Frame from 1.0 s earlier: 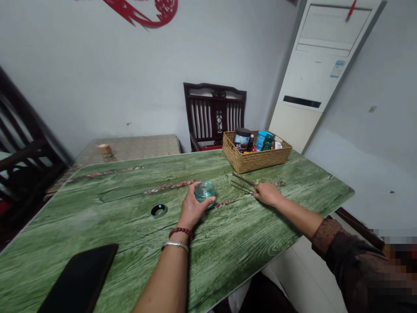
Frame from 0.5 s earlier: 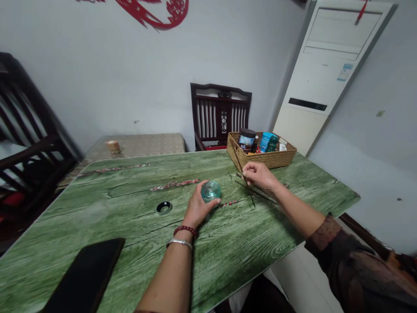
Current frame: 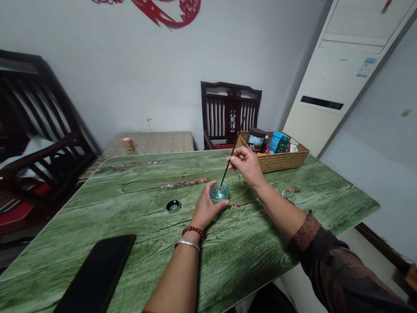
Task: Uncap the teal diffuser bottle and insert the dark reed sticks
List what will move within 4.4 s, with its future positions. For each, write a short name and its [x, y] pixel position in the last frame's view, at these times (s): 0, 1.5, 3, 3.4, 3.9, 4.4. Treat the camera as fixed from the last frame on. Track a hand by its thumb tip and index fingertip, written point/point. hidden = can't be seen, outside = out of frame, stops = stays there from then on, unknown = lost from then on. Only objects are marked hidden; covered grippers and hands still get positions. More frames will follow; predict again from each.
dark reed stick: [230, 160] [222, 163] stops
dark reed stick: hidden [262, 160] [235, 170] stops
dark reed stick: hidden hidden hidden hidden [259, 196] [257, 181]
right hand: [229, 157]/[233, 158] [259, 163]/[260, 161] [275, 195]/[272, 193] [272, 199]/[270, 196] [263, 196]/[262, 197] [254, 180]/[254, 177]

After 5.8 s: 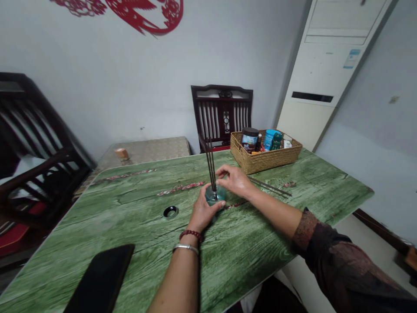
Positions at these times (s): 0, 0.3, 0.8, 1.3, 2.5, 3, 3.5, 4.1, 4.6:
dark reed stick: hidden hidden hidden [255, 193] [216, 161] hidden hidden hidden hidden
dark reed stick: hidden hidden hidden hidden hidden hidden hidden [259, 194] [241, 146]
right hand: [219, 179]/[218, 175] [264, 173]/[261, 175] [269, 191]/[268, 191] [256, 191]/[257, 193] [212, 174]/[213, 173] [268, 180]/[263, 178] [270, 190]/[267, 189] [262, 191]/[262, 194] [235, 154]/[238, 153]

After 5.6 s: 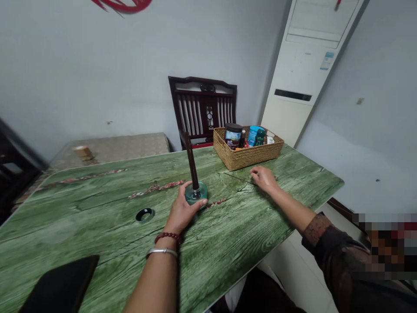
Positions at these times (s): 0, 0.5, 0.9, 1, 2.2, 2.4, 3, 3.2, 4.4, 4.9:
teal glass diffuser bottle: [196, 194] [196, 194] [196, 195] [196, 195] [196, 195] [195, 196] [185, 175] [185, 174] [186, 168] [186, 168]
dark reed stick: [248, 181] [247, 181] [244, 187] [244, 181] [200, 163] [196, 165] hidden hidden hidden hidden
bunch of dark reed sticks: hidden hidden hidden hidden [189, 163] [189, 163] [179, 142] [179, 141] [180, 138] [180, 138]
left hand: [206, 199]/[194, 184] [205, 199]/[193, 184] [206, 199]/[194, 184] [206, 200]/[194, 184] [206, 201]/[193, 184] [204, 200]/[192, 184] [192, 177]/[181, 166] unknown
right hand: [251, 175]/[247, 175] [249, 184]/[250, 184] [247, 185]/[247, 187] [246, 179]/[244, 181] [199, 180]/[199, 177] [214, 185]/[210, 182] [213, 189]/[210, 185] [213, 189]/[210, 186] [214, 181]/[209, 164] [212, 189]/[208, 175]

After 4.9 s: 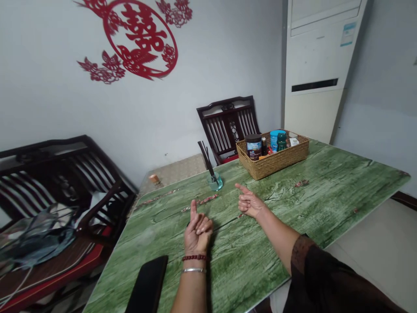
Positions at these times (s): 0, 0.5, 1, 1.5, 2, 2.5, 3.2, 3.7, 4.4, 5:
teal glass diffuser bottle: [216, 183] [216, 182] [224, 210] [231, 212] [231, 214] [231, 214] [229, 214] stops
ring-shaped bottle cap: [191, 224] [191, 224] [191, 224] [191, 224] [191, 224] [199, 216] [212, 201] [219, 205] [212, 207] [223, 206]
bunch of dark reed sticks: [207, 159] [206, 158] [211, 179] [214, 187] [246, 169] [280, 190] stops
left hand: [200, 213]/[194, 200] [223, 178]/[212, 169] [228, 204]/[222, 195] [241, 217]/[227, 196] [215, 207]/[211, 198] [202, 222]/[202, 214] [207, 200]/[210, 197] [225, 206]/[221, 198] [221, 208]/[211, 200] [231, 208]/[227, 197]
right hand: [240, 198]/[235, 186] [232, 193]/[230, 190] [219, 204]/[223, 184] [211, 191]/[215, 196] [236, 171]/[238, 173] [270, 190]/[274, 186] [234, 227]/[227, 203] [229, 229]/[226, 205] stops

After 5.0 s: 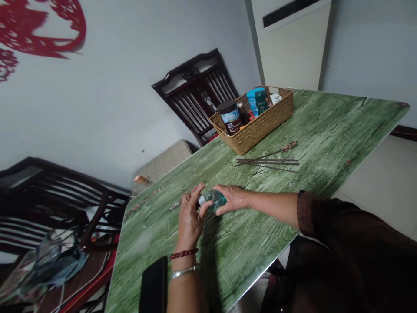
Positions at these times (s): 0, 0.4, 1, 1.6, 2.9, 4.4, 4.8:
ring-shaped bottle cap: [202, 201] [208, 198] [205, 196] [208, 198] [209, 197] [209, 194] [207, 190]
left hand: [212, 199]/[207, 188] [218, 199]/[212, 190] [216, 196]/[208, 189] [217, 201]/[205, 185] [212, 201]/[210, 189] [216, 195]/[212, 190] [181, 214]/[185, 203]
right hand: [217, 216]/[211, 194] [216, 216]/[213, 194] [217, 216]/[213, 195] [216, 216]/[212, 195] [217, 215]/[213, 195] [216, 212]/[212, 192] [219, 208]/[211, 179]

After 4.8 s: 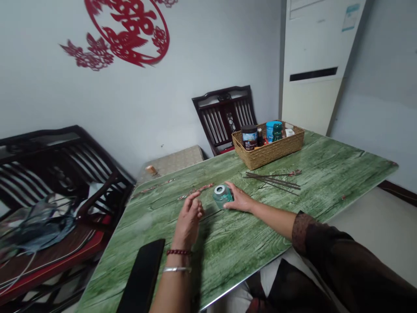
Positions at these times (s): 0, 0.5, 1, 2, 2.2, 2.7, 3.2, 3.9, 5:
left hand: [200, 198]/[202, 193] [189, 216]/[188, 199] [210, 202]/[203, 194] [197, 206]/[200, 218] [199, 213]/[200, 223] [196, 215]/[198, 223] [215, 213]/[203, 227] [212, 211]/[203, 224] [226, 197]/[212, 182]
right hand: [224, 209]/[224, 183] [247, 191]/[242, 171] [223, 210]/[226, 184] [243, 179]/[253, 192] [250, 182]/[259, 192] [250, 179]/[259, 189] [241, 203]/[255, 204] [236, 204]/[248, 205] [220, 211]/[220, 191]

